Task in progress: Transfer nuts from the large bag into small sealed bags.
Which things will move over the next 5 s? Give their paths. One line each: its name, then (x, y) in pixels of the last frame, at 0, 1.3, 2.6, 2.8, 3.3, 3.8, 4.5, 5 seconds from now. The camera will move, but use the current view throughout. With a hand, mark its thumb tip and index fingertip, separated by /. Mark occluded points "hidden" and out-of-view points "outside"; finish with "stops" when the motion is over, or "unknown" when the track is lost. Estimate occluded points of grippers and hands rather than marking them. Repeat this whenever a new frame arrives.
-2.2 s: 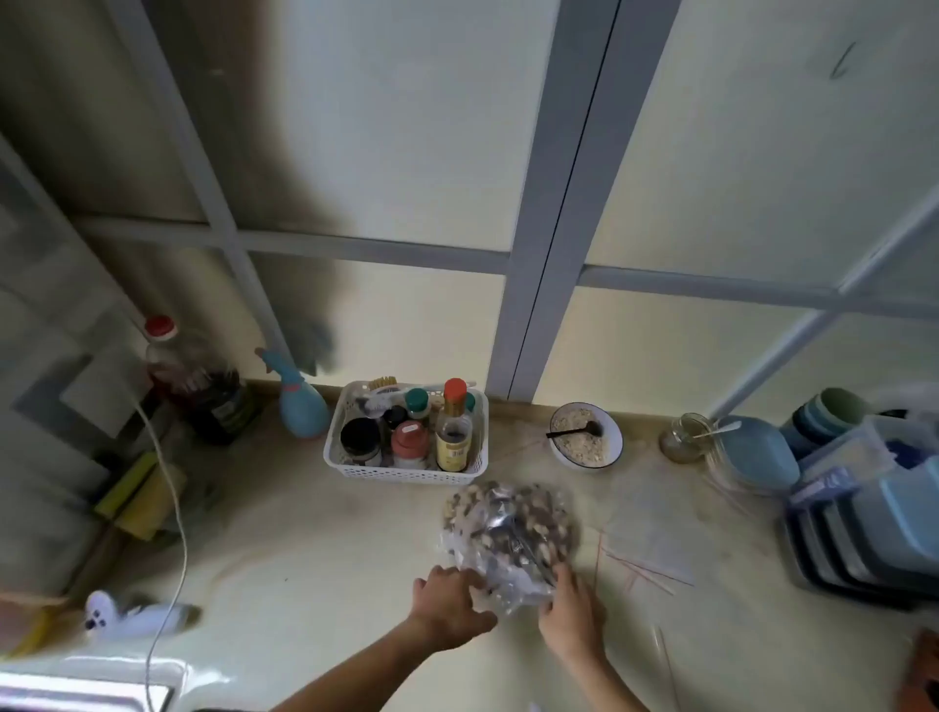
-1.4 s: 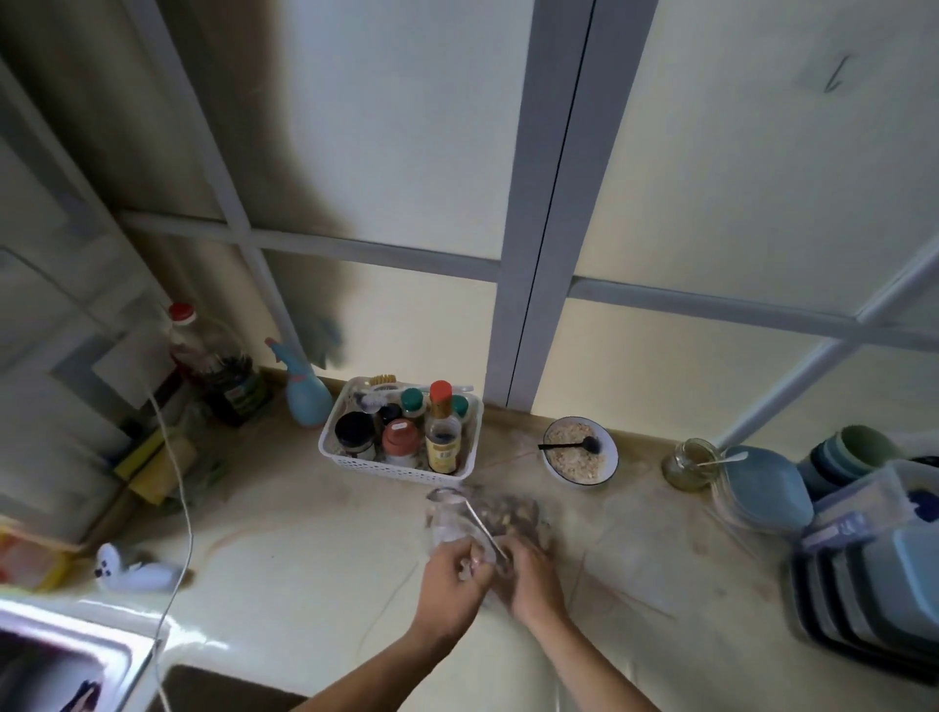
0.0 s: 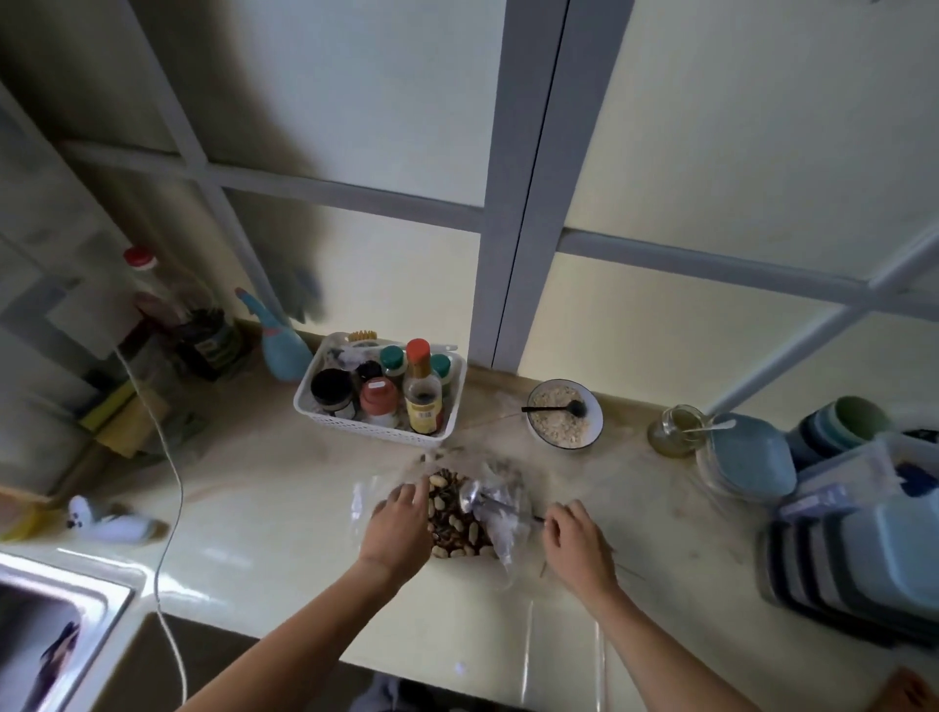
long metal spoon: (506, 508) (551, 540) stops
small clear zip bag: hidden (618, 506) (489, 555) (493, 529) (452, 524) (431, 525) (469, 563) (488, 575)
left hand: (417, 524)/(424, 476) (515, 559)/(527, 546) (481, 556)/(484, 566) (472, 560)/(475, 573) (417, 537)/(401, 514) (417, 535)/(396, 521) (480, 593)/(468, 543) (478, 609)/(491, 524)
right hand: (552, 530)/(552, 535) (624, 507)/(623, 525) (490, 560)/(483, 565) (519, 543)/(515, 553) (483, 546)/(482, 534) (446, 561)/(416, 543) (434, 558)/(430, 579) (466, 550)/(438, 544)

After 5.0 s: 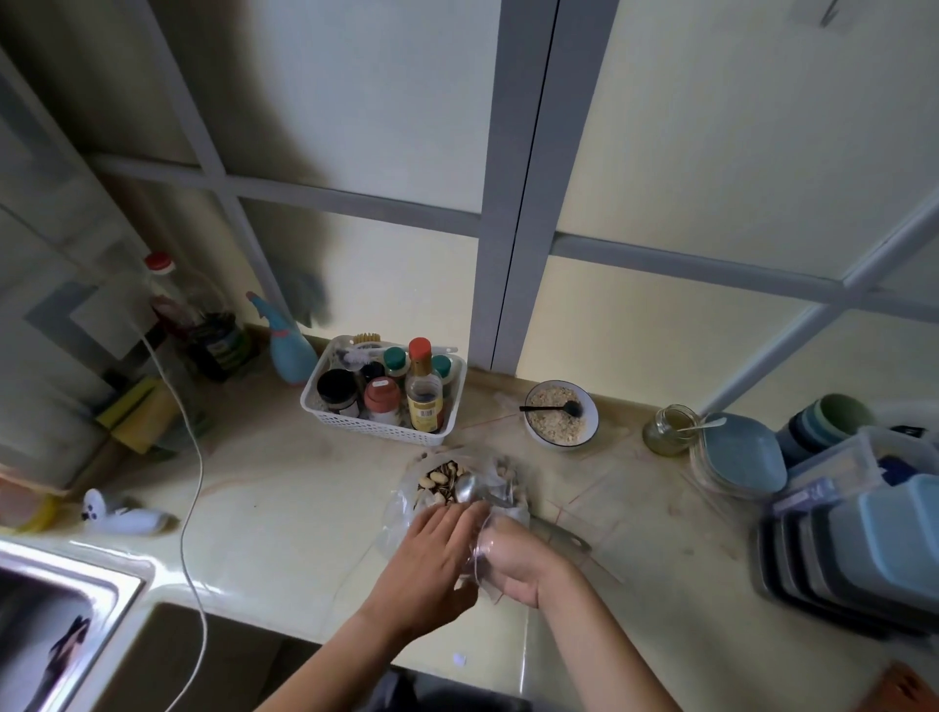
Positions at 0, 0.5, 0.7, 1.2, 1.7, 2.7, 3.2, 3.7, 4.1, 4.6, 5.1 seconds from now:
long metal spoon: (536, 521) (514, 509) (507, 505) (510, 489) (482, 472) (484, 475) (503, 488) (540, 480) (509, 495) (496, 503) (539, 483)
small clear zip bag: (486, 558) (443, 517) (449, 512) (462, 520) (455, 524) (458, 524) (455, 523) (452, 521) (473, 516) (461, 493) (452, 517)
left hand: (475, 590)/(488, 510) (436, 549)/(435, 484) (445, 543)/(442, 481) (468, 551)/(456, 490) (466, 542)/(444, 495) (453, 544)/(444, 518) (452, 542)/(437, 511) (456, 533)/(436, 503) (489, 538)/(461, 496) (478, 514)/(445, 469) (458, 546)/(437, 499)
right hand: (464, 536)/(438, 529) (515, 489)/(498, 493) (543, 535)/(539, 520) (526, 505)/(511, 479) (498, 470)/(486, 473) (492, 466)/(482, 484) (520, 483)/(510, 487) (570, 461)/(555, 476) (516, 482)/(502, 488) (498, 500)/(479, 494) (563, 468)/(551, 477)

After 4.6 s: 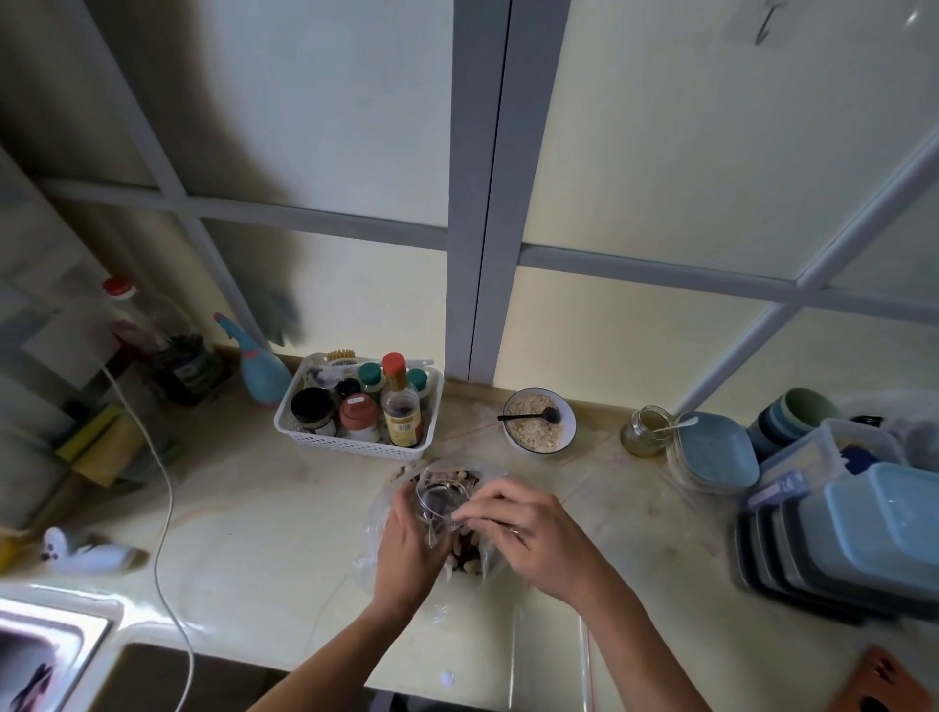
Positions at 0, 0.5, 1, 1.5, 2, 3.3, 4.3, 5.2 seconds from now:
long metal spoon: (472, 517) (516, 494) (480, 500) (470, 503) (482, 512) (471, 542) (495, 487) (486, 480)
small clear zip bag: (439, 508) (433, 533) (428, 549) (427, 542) (429, 543) (429, 526) (430, 542) (434, 529)
left hand: (459, 527)/(423, 484) (440, 561)/(417, 515) (414, 578)/(407, 535) (411, 576)/(401, 525) (417, 581)/(407, 524) (452, 547)/(415, 500) (438, 568)/(421, 512) (444, 559)/(411, 505)
right hand: (474, 514)/(455, 509) (539, 477)/(527, 487) (483, 493)/(478, 501) (470, 493)/(461, 505) (494, 507)/(477, 511) (466, 539)/(451, 538) (508, 470)/(500, 492) (506, 473)/(488, 481)

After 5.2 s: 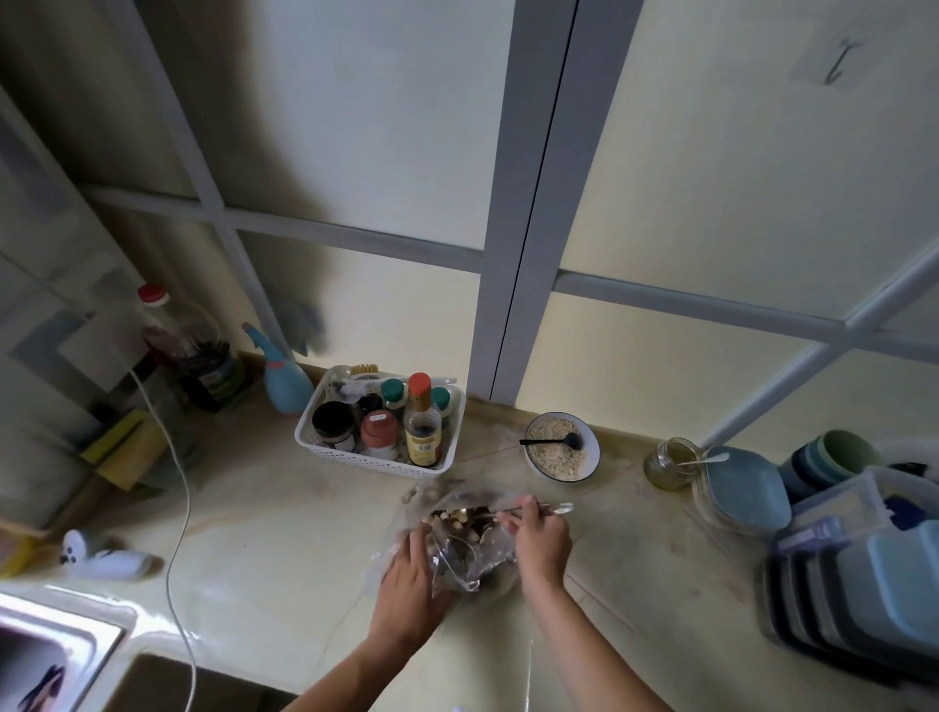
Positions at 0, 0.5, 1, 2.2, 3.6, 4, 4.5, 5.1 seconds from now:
long metal spoon: (509, 511) (544, 524) (524, 581) (552, 567) (570, 603) stops
small clear zip bag: (453, 558) (461, 544) (459, 550) (448, 574) (432, 561) (436, 559) (439, 565) (431, 566)
left hand: (462, 590)/(430, 530) (473, 573)/(443, 518) (476, 576)/(437, 520) (469, 596)/(428, 548) (453, 594)/(392, 516) (415, 579)/(387, 521) (418, 566)/(407, 553) (452, 591)/(421, 551)
right hand: (529, 503)/(510, 510) (553, 495)/(534, 509) (502, 559)/(488, 569) (567, 514)/(547, 527) (467, 560)/(466, 560) (475, 545)/(474, 547) (485, 548)/(484, 547) (541, 587)/(542, 599)

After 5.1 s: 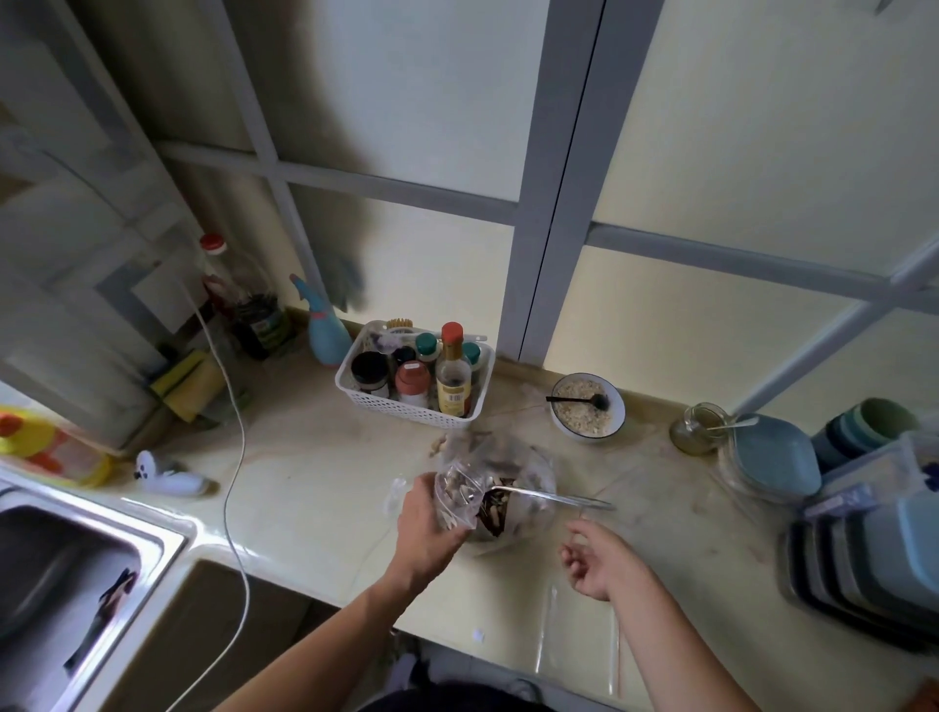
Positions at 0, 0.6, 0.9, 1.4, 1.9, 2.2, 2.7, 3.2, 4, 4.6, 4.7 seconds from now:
long metal spoon: (540, 495) (529, 464) (514, 467) (504, 476) (548, 467) (573, 458) (515, 465) (503, 482) (538, 462) (553, 452) (538, 453)
small clear zip bag: (458, 496) (469, 495) (472, 495) (466, 492) (474, 492) (491, 497) (492, 491) (479, 489) (475, 494) stops
left hand: (476, 519)/(448, 483) (496, 522)/(459, 477) (500, 515)/(463, 471) (489, 514)/(452, 463) (493, 521)/(459, 482) (514, 519)/(458, 482) (508, 517)/(465, 479) (500, 514)/(462, 471) (497, 524)/(457, 468) (473, 520)/(426, 450) (478, 519)/(424, 455)
right hand: (561, 529)/(561, 540) (557, 456)/(546, 471) (528, 454)/(519, 466) (510, 463)/(489, 482) (580, 459)/(558, 468) (611, 441)/(588, 449) (525, 447)/(519, 470) (511, 483)/(504, 486) (565, 443)/(556, 448) (577, 428)/(564, 448) (557, 429)/(548, 442)

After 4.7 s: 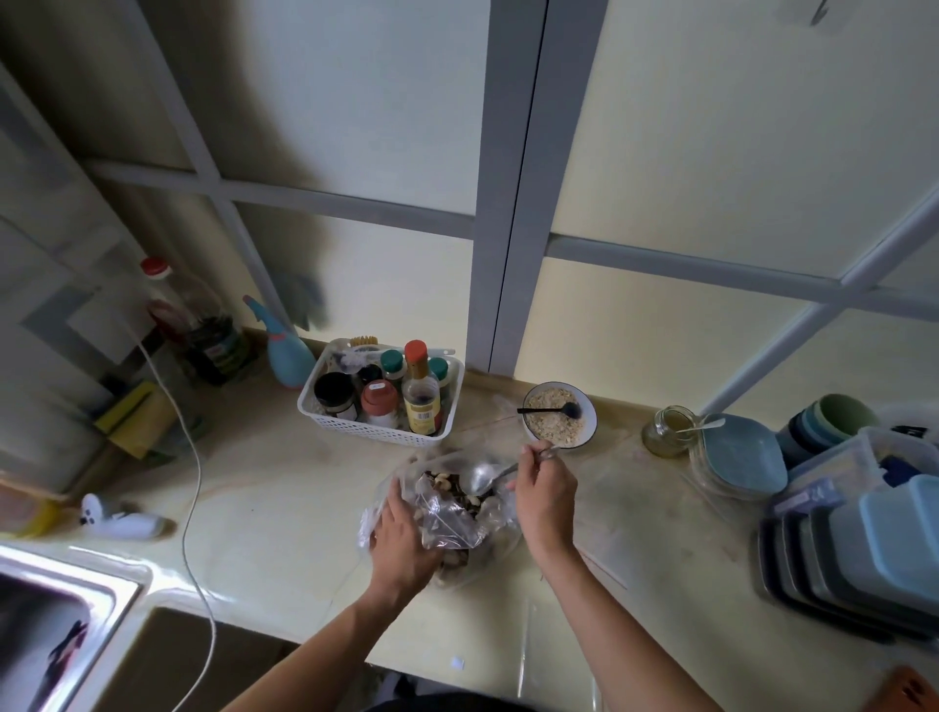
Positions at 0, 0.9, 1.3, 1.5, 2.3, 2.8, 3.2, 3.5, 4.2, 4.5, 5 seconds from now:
long metal spoon: (509, 471) (485, 484) (528, 473) (546, 474) (516, 519) (529, 509) (533, 507) (521, 516) (529, 516) stops
small clear zip bag: (445, 520) (444, 521) (453, 513) (461, 509) (456, 522) (442, 531) (436, 533) (439, 529) (435, 530) (439, 540) (442, 537)
left hand: (451, 544)/(392, 480) (461, 549)/(409, 492) (464, 534)/(422, 493) (468, 529)/(422, 487) (479, 543)/(433, 505) (467, 552)/(424, 516) (463, 562)/(422, 525) (474, 556)/(424, 512) (430, 559)/(406, 499) (404, 537)/(405, 525) (404, 518)/(415, 525)
right hand: (527, 446)/(518, 460) (495, 473)/(485, 478) (560, 452)/(544, 466) (578, 444)/(561, 460) (538, 514)/(521, 525) (563, 496)/(550, 498) (565, 480)/(549, 497) (556, 503)/(558, 512) (482, 540)/(488, 543) (486, 534)/(491, 541) (488, 521)/(488, 522)

